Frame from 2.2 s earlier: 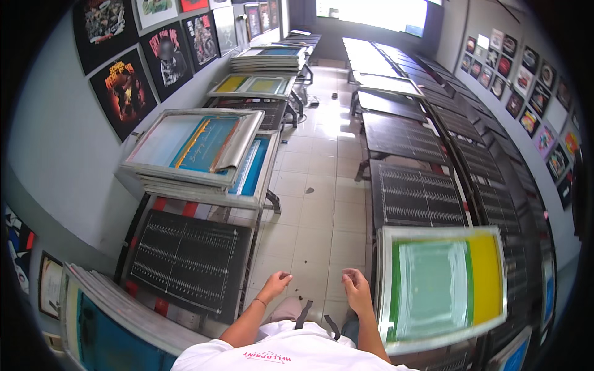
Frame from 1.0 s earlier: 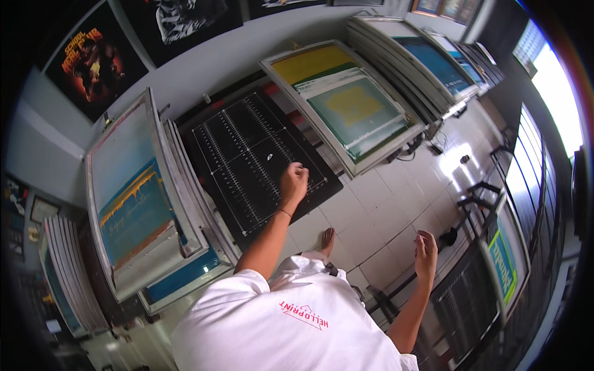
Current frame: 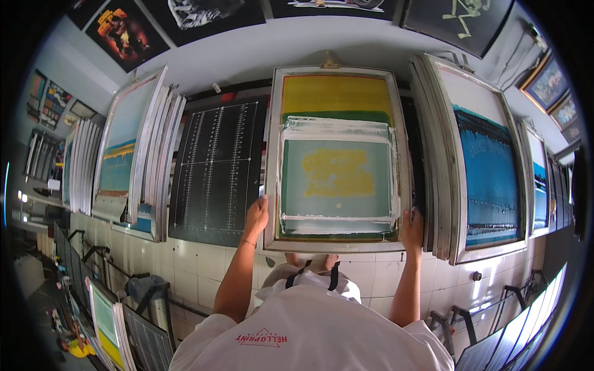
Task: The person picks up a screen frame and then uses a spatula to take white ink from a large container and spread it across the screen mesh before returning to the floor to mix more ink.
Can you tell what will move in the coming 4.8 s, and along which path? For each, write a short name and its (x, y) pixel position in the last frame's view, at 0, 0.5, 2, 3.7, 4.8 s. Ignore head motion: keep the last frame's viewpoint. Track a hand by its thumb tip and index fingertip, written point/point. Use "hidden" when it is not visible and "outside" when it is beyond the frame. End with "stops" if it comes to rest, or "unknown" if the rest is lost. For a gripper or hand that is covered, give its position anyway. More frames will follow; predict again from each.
green and yellow screen frame with yellow stencil patch: (336, 158) (309, 149) (96, 296) (84, 280) (62, 234)
left hand: (265, 194)/(264, 199) (231, 211)/(244, 219) (136, 335)/(145, 329) (140, 320)/(150, 320) (84, 192)/(86, 192)
right hand: (407, 212)/(414, 207) (426, 196)/(414, 203) (94, 240)/(104, 234) (93, 248)/(98, 245) (120, 160)/(125, 159)

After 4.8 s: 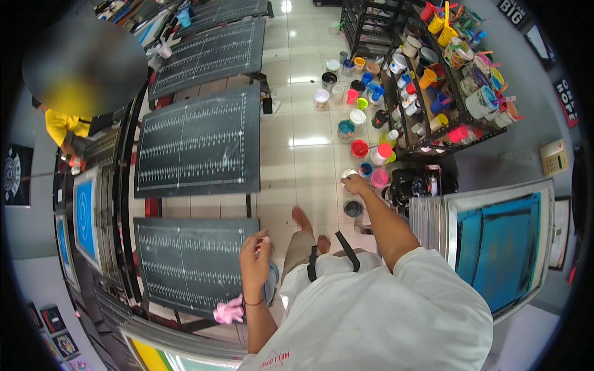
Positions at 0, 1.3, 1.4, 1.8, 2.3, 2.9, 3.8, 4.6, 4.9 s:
left hand: (267, 240)/(267, 233) (287, 89)/(284, 96) (286, 94)/(280, 99) (297, 86)/(292, 92) (287, 102)/(283, 106) (311, 117)/(306, 107) (321, 113)/(312, 106) stops
right hand: (340, 179)/(344, 185) (371, 133)/(369, 140) (373, 151)/(371, 157) (368, 153)/(367, 158) (347, 104)/(346, 111) (316, 91)/(315, 93) (315, 97)/(316, 98) (313, 100)/(314, 100) (309, 96)/(310, 97)

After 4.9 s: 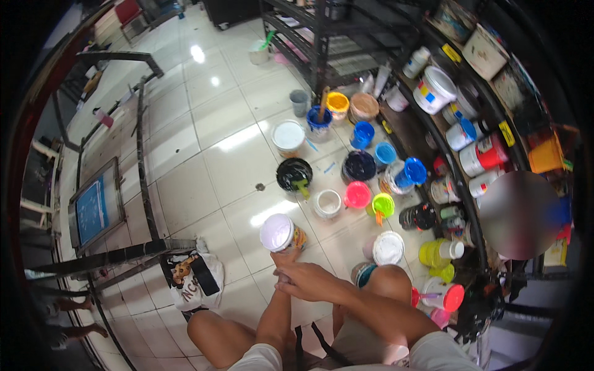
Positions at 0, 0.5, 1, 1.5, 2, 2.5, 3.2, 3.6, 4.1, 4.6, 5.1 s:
white ink tub with colorful label: (281, 234) (280, 232) (238, 220) (242, 218) (164, 190) hidden (143, 16) (181, 36) (187, 39) (192, 33) (192, 35)
green spatula: (268, 39) (268, 39) (268, 39) (268, 39) (268, 39) (268, 39) (268, 39) (265, 51) (265, 58) (266, 60) (266, 51)
left hand: (299, 242)/(283, 234) (276, 237)/(264, 227) (249, 234)/(239, 223) (250, 236)/(240, 226) (272, 236)/(236, 232) (135, 66)/(113, 88) (171, 47)/(155, 60) (204, 62)/(186, 71) (207, 65)/(191, 72) (209, 60)/(197, 66) (210, 63)/(196, 67)
right hand: (278, 286)/(280, 273) (227, 286)/(228, 282) (208, 253)/(210, 246) (270, 243)/(262, 237) (447, 255)/(442, 261) (284, 86)/(289, 103) (254, 39)/(263, 43) (273, 48)/(276, 48) (270, 57)/(278, 60) (272, 61)/(278, 65) (273, 50)/(280, 54)

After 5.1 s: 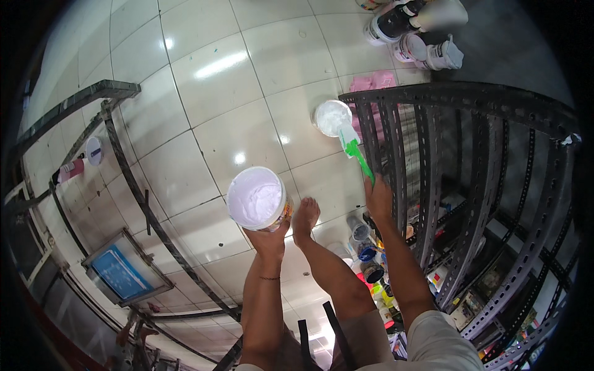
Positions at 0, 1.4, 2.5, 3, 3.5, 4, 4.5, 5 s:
white ink tub with colorful label: (258, 199) (255, 198) (232, 225) hidden hidden hidden outside outside
green spatula: (355, 151) (351, 148) (413, 189) hidden hidden hidden outside outside
left hand: (286, 217)/(252, 199) (287, 216)/(249, 199) (272, 258)/(210, 232) unknown
right hand: (367, 177)/(371, 179) (358, 177)/(352, 180) (425, 255)/(393, 257) unknown

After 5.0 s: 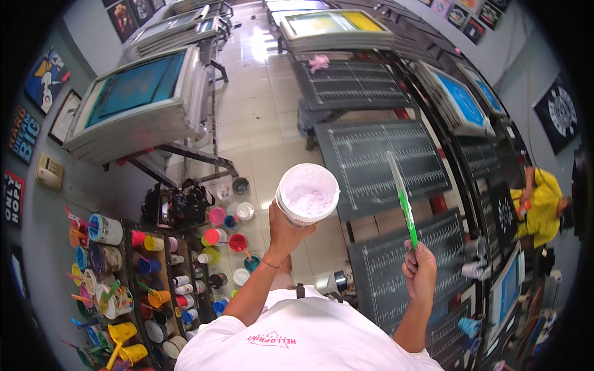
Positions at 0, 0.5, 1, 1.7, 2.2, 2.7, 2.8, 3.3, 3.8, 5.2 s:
white ink tub with colorful label: (307, 195) (251, 90) (253, 35) (280, 4) (312, 5) (317, 9) (317, 10) (317, 13) (316, 13) (324, 8)
green spatula: (403, 198) (324, 78) (318, 31) (330, 21) (311, 30) (288, 29) (289, 31) (307, 28) (332, 26) (304, 17)
left hand: (317, 226)/(290, 194) (267, 107)/(250, 93) (262, 44)/(248, 35) (282, 13)/(282, 6) (304, 9)/(310, 7) (308, 11)/(316, 12) (308, 11)/(316, 12) (308, 14)/(314, 14) (307, 15)/(313, 14) (315, 14)/(324, 3)
right hand: (420, 246)/(408, 245) (346, 99)/(337, 104) (329, 40)/(329, 44) (323, 23)/(325, 28) (294, 25)/(294, 31) (274, 24)/(271, 29) (276, 26)/(272, 30) (295, 24)/(290, 29) (322, 24)/(320, 29) (297, 12)/(289, 13)

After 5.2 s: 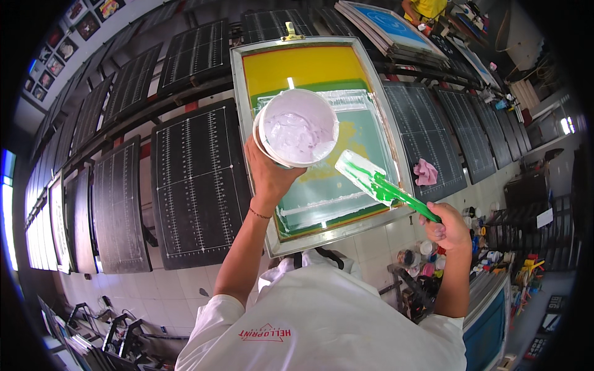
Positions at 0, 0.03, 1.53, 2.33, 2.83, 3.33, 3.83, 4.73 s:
white ink tub with colorful label: (296, 129) (295, 129) (222, 170) (288, 144) (253, 150) (231, 160) (225, 159) (254, 158)
green spatula: (382, 188) (384, 188) (320, 201) (364, 172) (427, 192) (375, 204) (382, 192) (346, 157)
left hand: (306, 160)/(270, 122) (306, 160)/(271, 122) (255, 198)/(219, 175) (293, 180)/(258, 141) (277, 181)/(245, 154) (257, 190)/(224, 168) (253, 189)/(219, 167) (265, 192)/(223, 160)
right hand: (432, 202)/(423, 222) (433, 203)/(424, 222) (360, 199)/(358, 192) (442, 202)/(429, 188) (459, 195)/(457, 188) (413, 201)/(411, 193) (420, 198)/(420, 191) (414, 186)/(415, 168)

